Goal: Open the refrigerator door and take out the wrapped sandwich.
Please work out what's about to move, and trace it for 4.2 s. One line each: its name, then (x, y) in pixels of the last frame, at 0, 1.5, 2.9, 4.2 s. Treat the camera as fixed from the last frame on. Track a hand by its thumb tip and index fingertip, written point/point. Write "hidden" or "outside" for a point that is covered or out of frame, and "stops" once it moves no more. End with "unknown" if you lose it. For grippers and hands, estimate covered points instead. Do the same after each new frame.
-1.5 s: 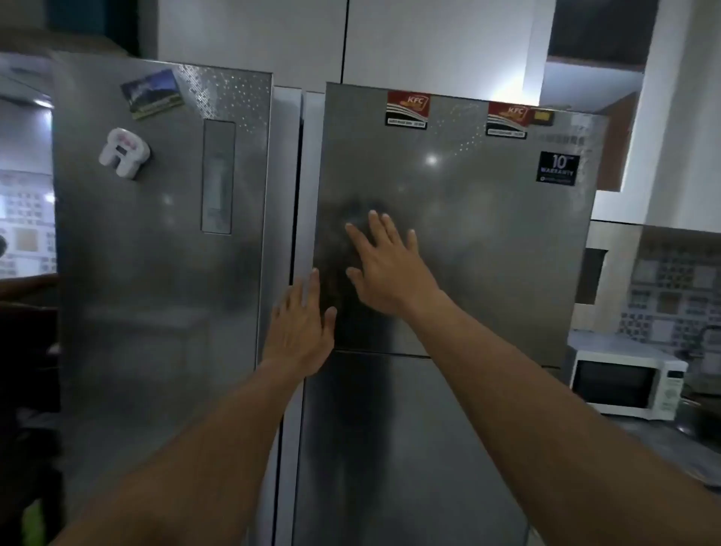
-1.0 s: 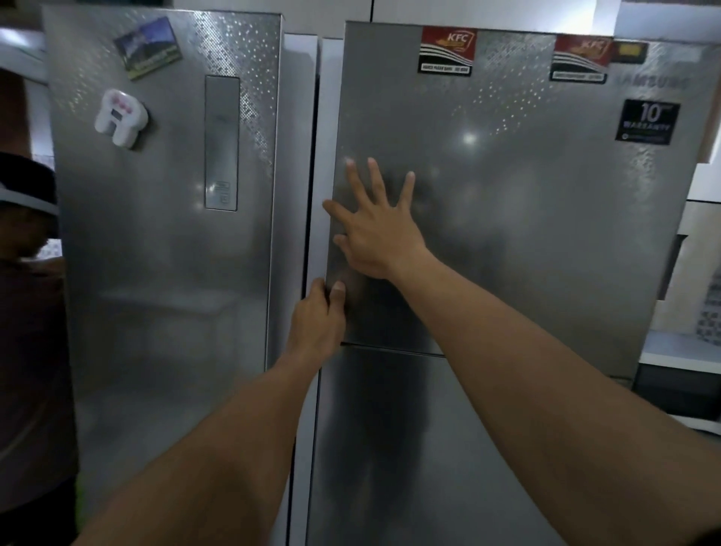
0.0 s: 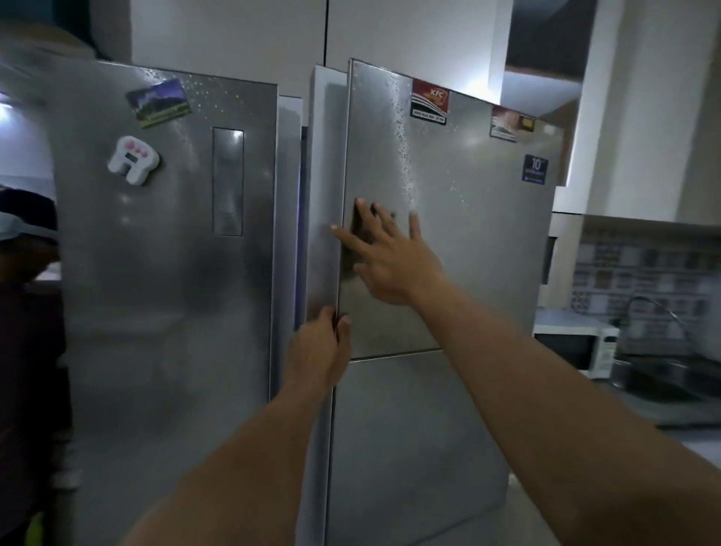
stainless steel refrigerator door with KFC stickers: (434, 321) (575, 446) (640, 421) (629, 361)
left hand: (344, 313)/(335, 328) (584, 406)/(565, 375) outside/(698, 372) outside
right hand: (356, 262)/(337, 219) (703, 335)/outside outside outside

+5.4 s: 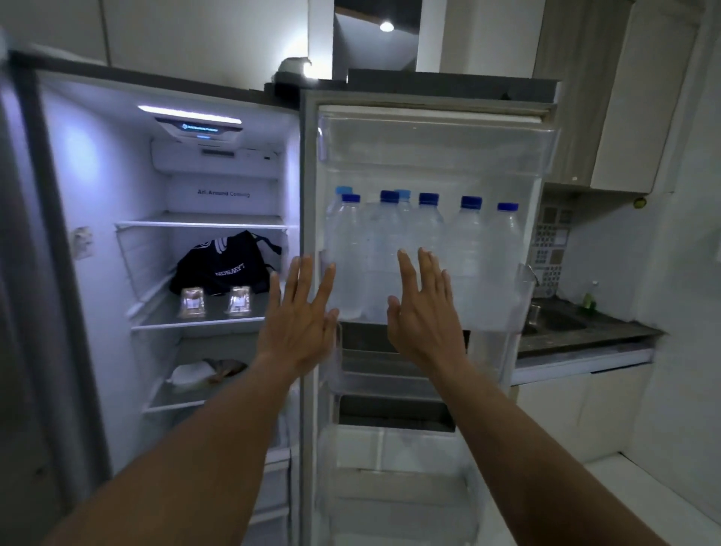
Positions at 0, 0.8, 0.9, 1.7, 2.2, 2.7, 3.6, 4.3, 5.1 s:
wrapped triangular sandwich: (193, 302) (193, 302) (193, 302) (193, 302) (187, 299) (187, 298) (178, 280) (138, 282) (265, 301)
wrapped triangular sandwich: (239, 301) (239, 301) (239, 301) (239, 301) (235, 298) (234, 298) (236, 277) (218, 292) (403, 366)
left hand: (334, 306)/(324, 263) (163, 297)/(154, 267) (170, 294)/(161, 266) (203, 300)/(186, 280) (204, 308)/(186, 283) (199, 306)/(184, 281) (187, 292)/(169, 262) (141, 305)/(119, 259) (265, 347)/(253, 267)
right hand: (390, 296)/(405, 251) (216, 297)/(231, 268) (220, 293)/(235, 268) (212, 302)/(236, 284) (219, 308)/(244, 281) (219, 306)/(241, 280) (221, 289)/(244, 258) (182, 315)/(223, 264) (324, 408)/(425, 319)

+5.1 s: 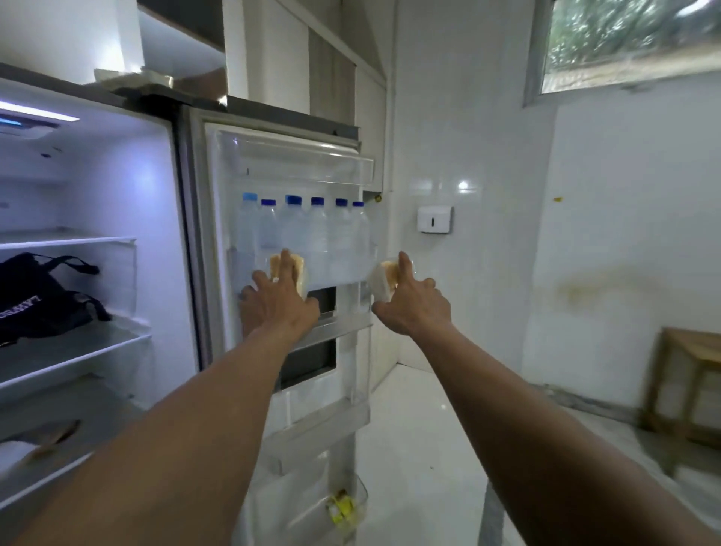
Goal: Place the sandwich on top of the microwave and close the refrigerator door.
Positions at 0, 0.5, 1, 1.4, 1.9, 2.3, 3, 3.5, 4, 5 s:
wrapped triangular sandwich: (287, 274) (399, 261) (433, 254) (427, 245) (419, 244) (407, 234) (368, 235) (338, 240) (316, 235) (267, 242)
wrapped triangular sandwich: (389, 279) (467, 269) (486, 261) (469, 251) (456, 246) (436, 234) (386, 234) (353, 238) (327, 235) (281, 242)
left hand: (313, 295)/(283, 250) (421, 278)/(397, 241) (452, 266)/(434, 239) (443, 256)/(428, 232) (433, 251)/(421, 232) (420, 241)/(408, 224) (375, 243)/(365, 227) (343, 247)/(333, 232) (319, 242)/(309, 229) (271, 247)/(259, 236)
right hand: (372, 303)/(404, 251) (462, 285)/(490, 245) (485, 273)/(504, 242) (467, 260)/(485, 235) (456, 253)/(469, 232) (438, 241)/(446, 222) (389, 240)/(393, 223) (356, 244)/(358, 228) (329, 240)/(330, 226) (282, 247)/(283, 234)

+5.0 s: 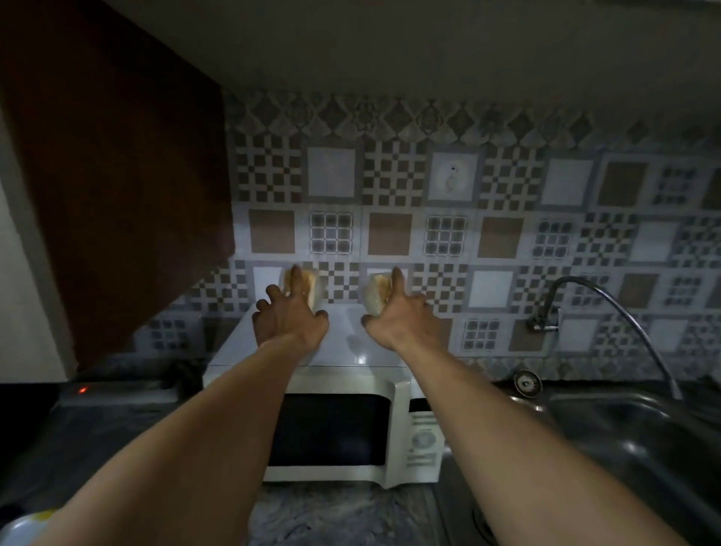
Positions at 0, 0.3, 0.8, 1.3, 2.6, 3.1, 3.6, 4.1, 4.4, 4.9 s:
wrapped triangular sandwich: (301, 288) (305, 305) (306, 314) (307, 313) (314, 317) stops
wrapped triangular sandwich: (381, 292) (365, 309) (360, 313) (358, 312) (370, 316) stops
left hand: (322, 306)/(291, 261) (325, 320)/(300, 282) (326, 330)/(298, 291) (328, 326)/(301, 287) outside unknown
right hand: (362, 316)/(400, 265) (350, 326)/(382, 285) (348, 321)/(375, 291) (346, 316)/(376, 289) outside/(46, 260) unknown

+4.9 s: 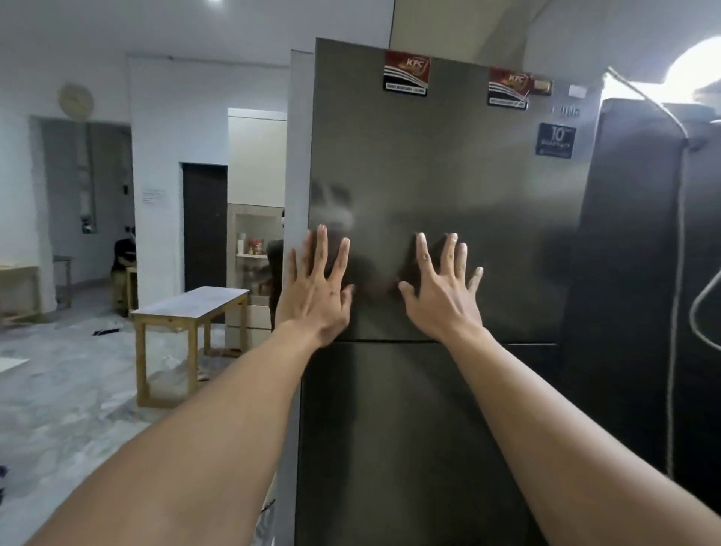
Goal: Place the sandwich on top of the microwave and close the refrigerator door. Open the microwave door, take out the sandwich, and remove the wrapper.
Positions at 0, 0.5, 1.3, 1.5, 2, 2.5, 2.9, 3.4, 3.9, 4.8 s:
stainless steel refrigerator door with KFC stickers: (439, 321) (408, 281) (402, 264) (408, 261) (433, 267) (453, 268) (452, 268) (449, 270) (449, 270) hidden
left hand: (352, 280)/(341, 235) (354, 254)/(347, 219) (384, 249)/(380, 219) (397, 248)/(394, 220) (430, 250)/(432, 228) (464, 250)/(464, 229) (466, 253)/(466, 230) (464, 275)/(475, 248) (533, 357)/(573, 317) unknown
right hand: (403, 280)/(424, 233) (394, 254)/(415, 221) (407, 248)/(422, 221) (423, 252)/(440, 226) (452, 247)/(463, 221) (470, 246)/(484, 220) (473, 255)/(482, 225) (465, 276)/(484, 250) (530, 381)/(587, 346) unknown

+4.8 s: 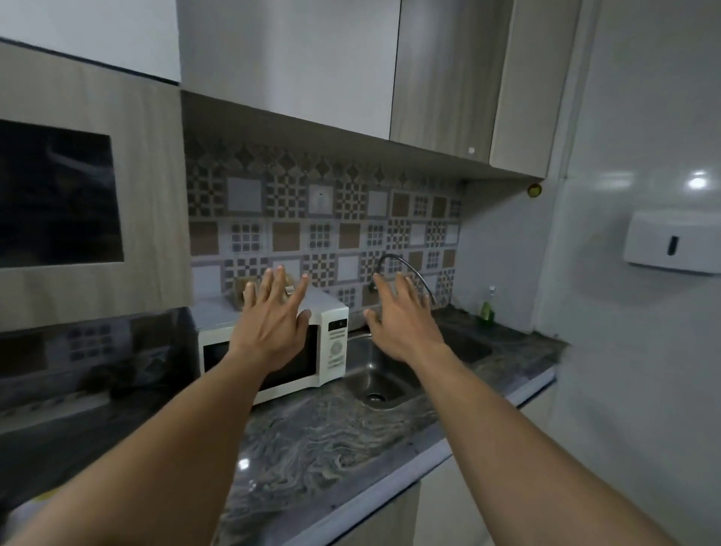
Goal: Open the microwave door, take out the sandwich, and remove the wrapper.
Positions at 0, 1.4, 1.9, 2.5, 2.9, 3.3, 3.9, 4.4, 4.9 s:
white microwave door with dark window: (268, 362) (268, 362) (268, 354) (275, 352) (279, 349) (288, 353) (296, 358) (271, 399) (248, 418)
left hand: (308, 306)/(304, 271) (325, 321)/(321, 331) (326, 327)/(329, 339) (325, 329)/(329, 339) (326, 329)/(330, 339) (327, 330)/(328, 348) (315, 318)/(277, 321) (277, 344)/(243, 349) (245, 340)/(216, 331)
right hand: (367, 306)/(379, 271) (333, 312)/(327, 301) (332, 310)/(327, 304) (334, 309)/(327, 304) (333, 309)/(327, 304) (336, 311)/(328, 304) (329, 312)/(324, 313) (299, 326)/(291, 313) (284, 328)/(281, 309)

